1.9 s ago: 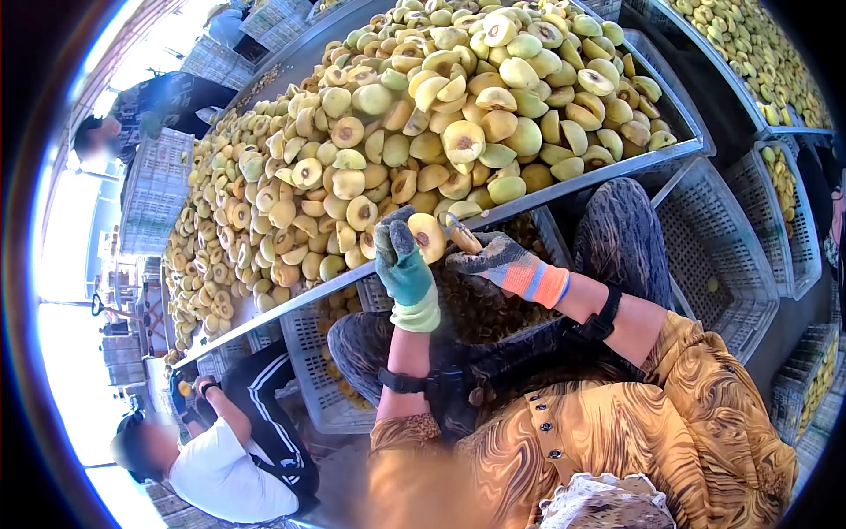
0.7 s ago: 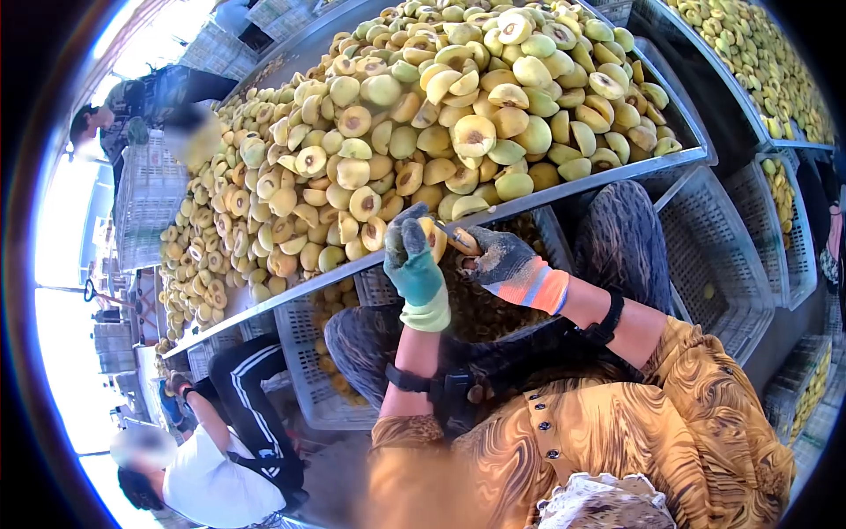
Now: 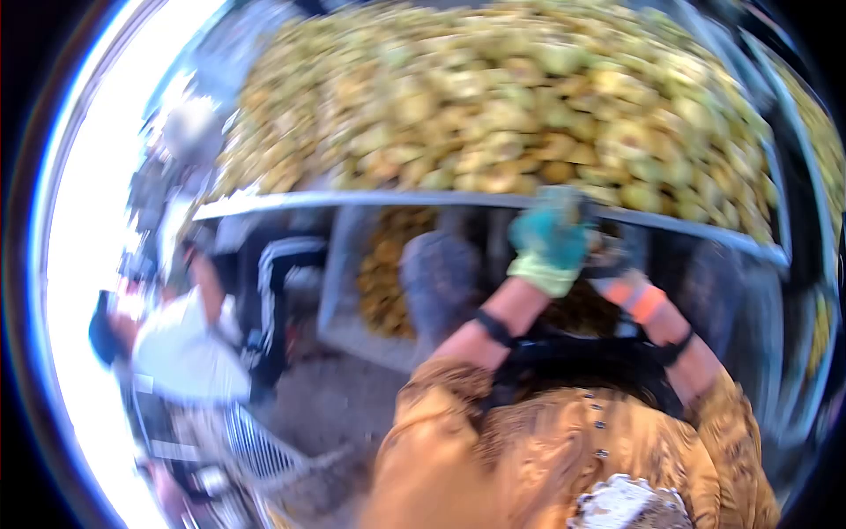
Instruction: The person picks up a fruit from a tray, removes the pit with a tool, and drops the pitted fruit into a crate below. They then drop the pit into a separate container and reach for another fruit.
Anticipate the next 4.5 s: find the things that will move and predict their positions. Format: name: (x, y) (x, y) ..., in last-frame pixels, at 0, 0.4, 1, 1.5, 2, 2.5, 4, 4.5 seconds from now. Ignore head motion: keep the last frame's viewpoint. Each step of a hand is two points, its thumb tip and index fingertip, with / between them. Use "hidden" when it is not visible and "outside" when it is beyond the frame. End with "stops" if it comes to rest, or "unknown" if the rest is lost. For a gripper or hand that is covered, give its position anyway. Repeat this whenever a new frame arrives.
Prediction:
wooden-handled pitting knife: (594, 242) hidden hidden hidden (521, 306) (558, 295) hidden hidden
left hand: (578, 213)/(575, 206) (546, 216)/(538, 219) (505, 241)/(496, 248) (513, 260)/(505, 263) (465, 324)/(470, 315) (478, 341)/(468, 325) (718, 353)/(711, 343) (719, 324)/(716, 323)
right hand: (578, 258)/(572, 241) (575, 258)/(566, 244) (574, 259)/(566, 249) (554, 281)/(550, 273) (525, 314)/(534, 326) (551, 312)/(540, 320) (693, 257)/(681, 243) (683, 246)/(670, 235)

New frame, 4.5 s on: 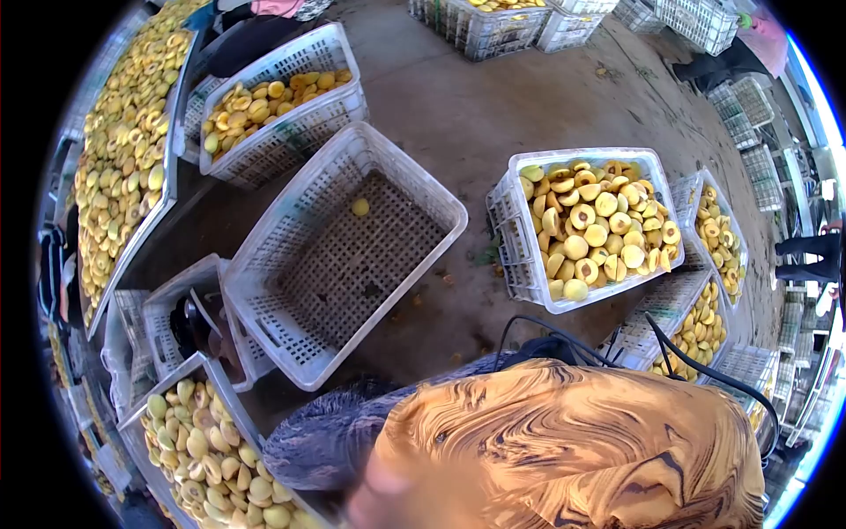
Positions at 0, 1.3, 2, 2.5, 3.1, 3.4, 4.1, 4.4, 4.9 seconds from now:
wooden-handled pitting knife: hidden (401, 515) outside outside outside outside outside outside outside
left hand: (329, 503)/(329, 494) outside outside outside outside outside outside outside outside
right hand: (317, 525)/(318, 524) (418, 513)/(411, 505) (404, 528)/(406, 525) outside/(402, 528) outside outside outside outside outside

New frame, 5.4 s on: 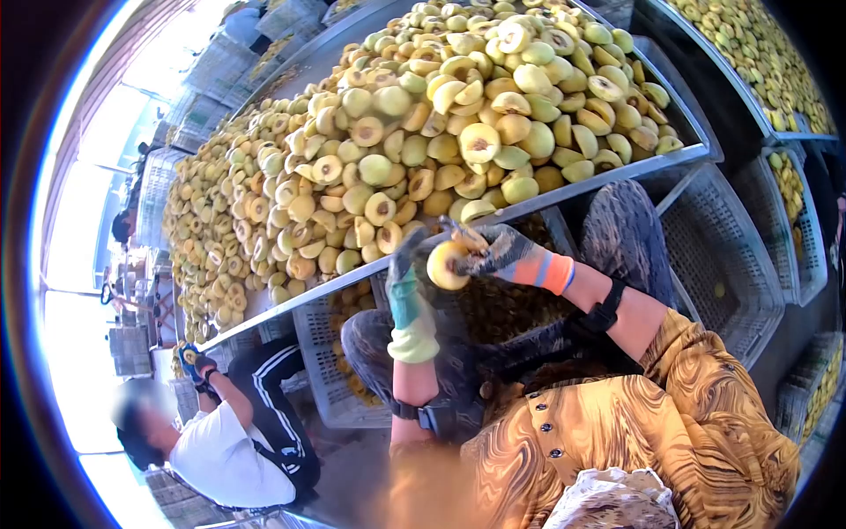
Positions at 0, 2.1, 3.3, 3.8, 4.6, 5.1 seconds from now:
wooden-handled pitting knife: (465, 237) (475, 284) (470, 265) (473, 271) (471, 262) (476, 238)
yellow peach half: (447, 264) (467, 267) (401, 280) (310, 317) hidden hidden
yellow peach half: (381, 208) (381, 208) (381, 208) (381, 208) (424, 236) (458, 259)
left hand: (406, 251)/(426, 235) (465, 247)/(470, 241) (376, 277)/(390, 260) (323, 307)/(297, 302) (393, 206)/(375, 198) (443, 240)/(449, 234)
right hand: (458, 269)/(449, 243) (484, 303)/(485, 313) (469, 293)/(466, 279) (472, 290)/(467, 281) (474, 286)/(463, 269) (467, 255)/(459, 239)

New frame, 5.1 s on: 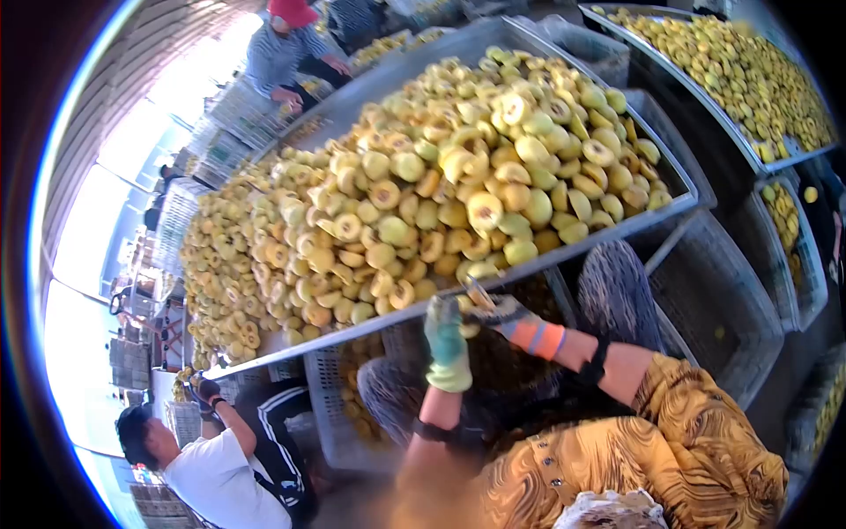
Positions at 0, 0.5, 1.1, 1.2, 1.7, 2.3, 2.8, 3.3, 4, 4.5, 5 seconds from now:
wooden-handled pitting knife: (480, 296) (473, 314) (476, 324) (475, 325) (475, 325) (476, 330) (465, 358) (479, 320) (494, 332) (480, 313) (485, 305)
yellow peach half: (463, 315) (448, 314) hidden hidden hidden (445, 317) (468, 323) (451, 310) hidden hidden hidden
left hand: (449, 298)/(455, 293) (419, 301)/(439, 296) (456, 301)/(456, 292) (454, 300)/(456, 291) (450, 304)/(451, 294) (425, 297)/(454, 292) (458, 288)/(478, 296) (432, 293)/(443, 287) (390, 311)/(396, 302) (401, 247)/(373, 221) (440, 267)/(428, 249)
right hand: (471, 311)/(465, 298) (473, 334)/(468, 325) (479, 349)/(472, 337) (481, 350)/(475, 339) (472, 346)/(468, 339) (488, 343)/(483, 359) (484, 373)/(487, 377) (482, 347)/(483, 343) (503, 349)/(502, 339) (483, 328)/(475, 315) (490, 320)/(478, 301)

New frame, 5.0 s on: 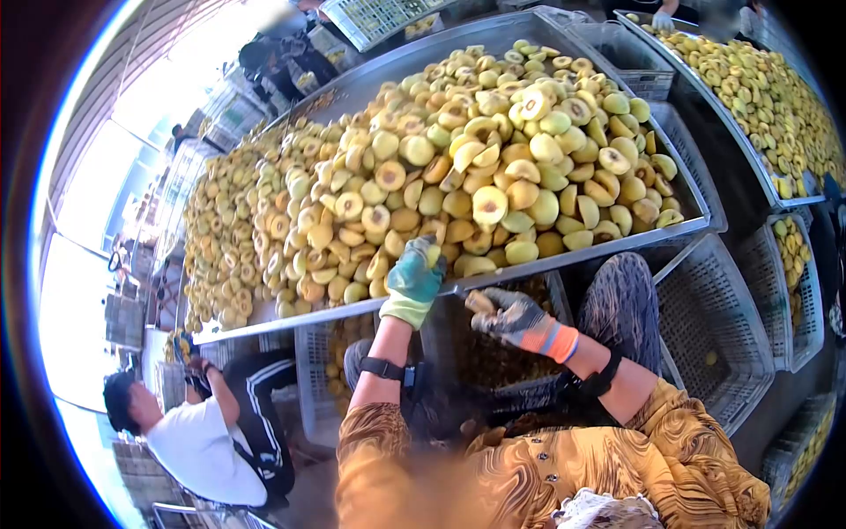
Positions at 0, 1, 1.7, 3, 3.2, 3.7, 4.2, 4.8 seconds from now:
wooden-handled pitting knife: (478, 303) (470, 301) (472, 315) (475, 321) (480, 320) (483, 320) (477, 320) (474, 315)
yellow peach half: (432, 255) (445, 307) hidden hidden hidden hidden hidden (450, 314)
left hand: (438, 258)/(428, 238) (424, 290)/(440, 284) (445, 291)/(450, 289) (455, 293)/(462, 297) (459, 289)/(468, 292) (468, 291)/(469, 289) (451, 293)/(455, 289) (431, 291)/(447, 287)
right hand: (481, 319)/(471, 298) (460, 317)/(455, 304) (469, 336)/(462, 319) (473, 346)/(473, 332) (472, 343)/(469, 323) (473, 341)/(465, 319) (472, 343)/(469, 325) (471, 341)/(473, 327)

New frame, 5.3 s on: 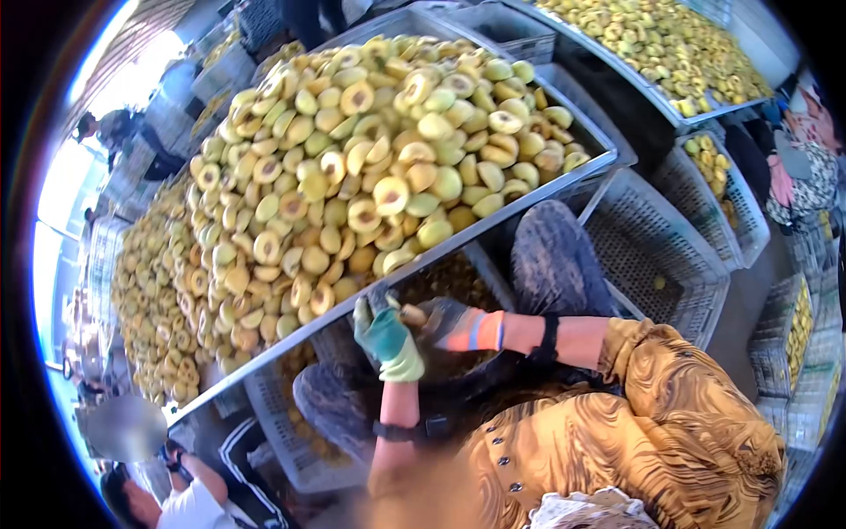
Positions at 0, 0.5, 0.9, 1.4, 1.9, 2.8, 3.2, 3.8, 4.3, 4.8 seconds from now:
wooden-handled pitting knife: (412, 313) (425, 328) (420, 327) (418, 324) (424, 290) (419, 309) (410, 270) (404, 298) (410, 315) (425, 339)
yellow peach half: (396, 315) (413, 316) (408, 316) (408, 314) (318, 336) hidden hidden hidden hidden hidden
yellow peach half: hidden hidden hidden hidden hidden hidden (411, 306) (384, 320) (392, 315) hidden
left hand: (377, 292)/(384, 292) (405, 293)/(418, 293) (398, 290)/(418, 297) (401, 289)/(419, 291) (292, 337)/(295, 315) (309, 289)/(292, 284) (414, 322)/(404, 293) (357, 313)/(374, 295) (371, 301)/(380, 301) (412, 307)/(422, 310)
right hand: (416, 335)/(409, 327) (438, 353)/(442, 363) (429, 349)/(429, 362) (428, 344)/(429, 358) (421, 314)/(429, 315) (420, 324)/(417, 310) (414, 282)/(398, 292) (400, 314)/(386, 301) (411, 338)/(410, 326) (439, 363)/(453, 366)

